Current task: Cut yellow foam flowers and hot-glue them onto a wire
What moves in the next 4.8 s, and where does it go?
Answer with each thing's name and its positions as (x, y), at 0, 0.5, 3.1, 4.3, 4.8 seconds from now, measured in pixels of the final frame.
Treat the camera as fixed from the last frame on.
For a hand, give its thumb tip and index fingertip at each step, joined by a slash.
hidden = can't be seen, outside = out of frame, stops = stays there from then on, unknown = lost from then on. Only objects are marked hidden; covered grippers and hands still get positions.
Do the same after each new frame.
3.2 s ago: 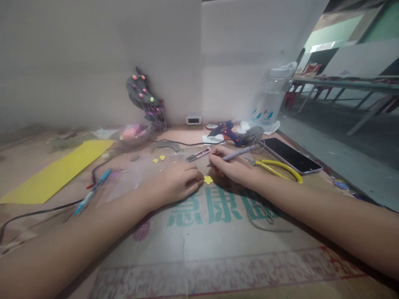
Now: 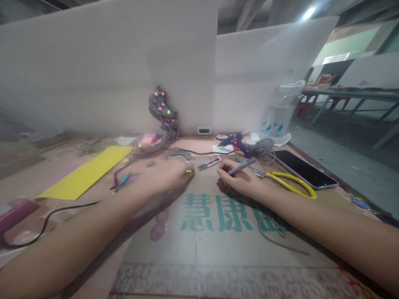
yellow foam flower: (190, 171) (193, 171) (222, 189) (222, 188) (201, 172)
left hand: (191, 172)/(192, 177) (183, 166)/(184, 169) (215, 197)/(215, 199) (214, 197)/(213, 198) (205, 186)/(194, 184)

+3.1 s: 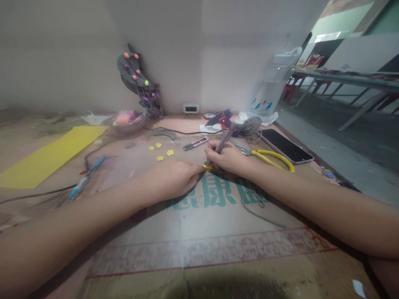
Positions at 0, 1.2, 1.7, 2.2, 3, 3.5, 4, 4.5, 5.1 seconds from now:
purple pen: (223, 143) (223, 143) (227, 143) (225, 145) (224, 147) (224, 147) (225, 149) (225, 152) (226, 153)
yellow foam flower: (208, 168) (208, 167) (186, 152) (179, 144) (174, 145) (171, 145) (172, 147) (170, 146) (167, 147)
left hand: (200, 176)/(201, 178) (199, 176)/(199, 177) (190, 165)/(180, 165) (159, 138)/(160, 140) (173, 149)/(182, 148) (170, 147)/(175, 148) (170, 147)/(173, 147) (171, 147)/(178, 145) (160, 150)/(166, 152)
right hand: (207, 152)/(213, 157) (206, 152)/(212, 157) (206, 150)/(211, 156) (205, 151)/(210, 157) (203, 153)/(209, 159) (203, 154)/(208, 160) (202, 152)/(207, 158) (203, 149)/(201, 151) (203, 151)/(202, 154)

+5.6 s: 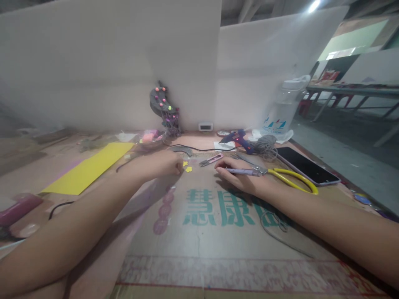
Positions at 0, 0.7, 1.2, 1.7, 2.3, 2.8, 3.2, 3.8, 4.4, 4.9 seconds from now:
purple pen: (241, 171) (241, 171) (240, 172) (245, 166) (242, 164) (237, 168) (237, 167) (235, 167) (235, 165) (240, 161)
left hand: (178, 170)/(181, 173) (175, 171)/(180, 172) (177, 171)/(178, 171) (215, 191)/(216, 194) (208, 188)/(213, 191) stops
right hand: (218, 169)/(217, 171) (218, 170)/(217, 172) (218, 170)/(217, 172) (222, 164)/(220, 167) (217, 174)/(225, 178) (214, 178)/(223, 181) (215, 178)/(223, 181) (213, 181)/(221, 183) (217, 177)/(224, 180) (215, 172)/(223, 177)

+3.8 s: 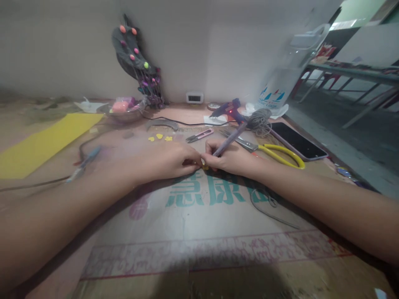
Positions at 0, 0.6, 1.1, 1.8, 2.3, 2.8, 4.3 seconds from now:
purple pen: (228, 141) (228, 140) (234, 134) (230, 146) (229, 151) (215, 143) (215, 145)
left hand: (196, 165)/(199, 169) (195, 166)/(199, 169) (196, 166)/(200, 169) (206, 167)/(207, 166) (201, 163)/(209, 151) (206, 174)/(216, 162) (204, 176)/(216, 162)
right hand: (202, 158)/(211, 160) (206, 154)/(215, 157) (204, 147)/(213, 154) (208, 143)/(206, 148) (208, 141)/(201, 137) (217, 141)/(205, 124) (215, 129)/(212, 118)

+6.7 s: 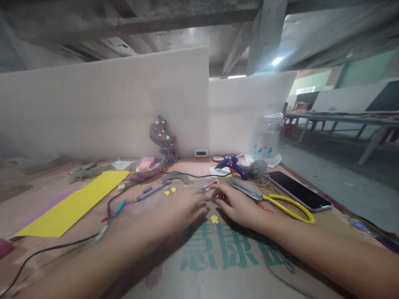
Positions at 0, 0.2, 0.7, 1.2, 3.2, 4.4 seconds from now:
right hand: (218, 201)/(208, 189) (218, 202)/(208, 190) (218, 204)/(207, 193) (218, 205)/(209, 199) unknown

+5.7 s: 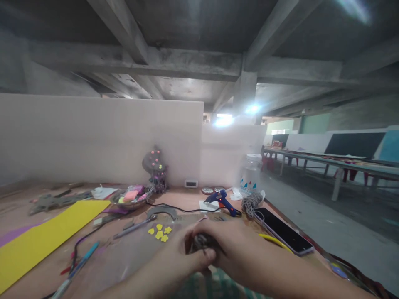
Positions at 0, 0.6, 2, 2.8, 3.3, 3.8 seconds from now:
grey twine bundle: (201, 243) (209, 242) (211, 233) (210, 231) (193, 212) (182, 216)
left hand: (221, 256)/(223, 240) (212, 236)/(204, 261) (199, 232)/(198, 243) (191, 234)/(191, 245) (173, 219)/(171, 228) (176, 213)/(180, 211)
right hand: (213, 256)/(187, 249) (209, 252)/(193, 246) (215, 221)/(212, 229) (264, 159)/(268, 170) unknown

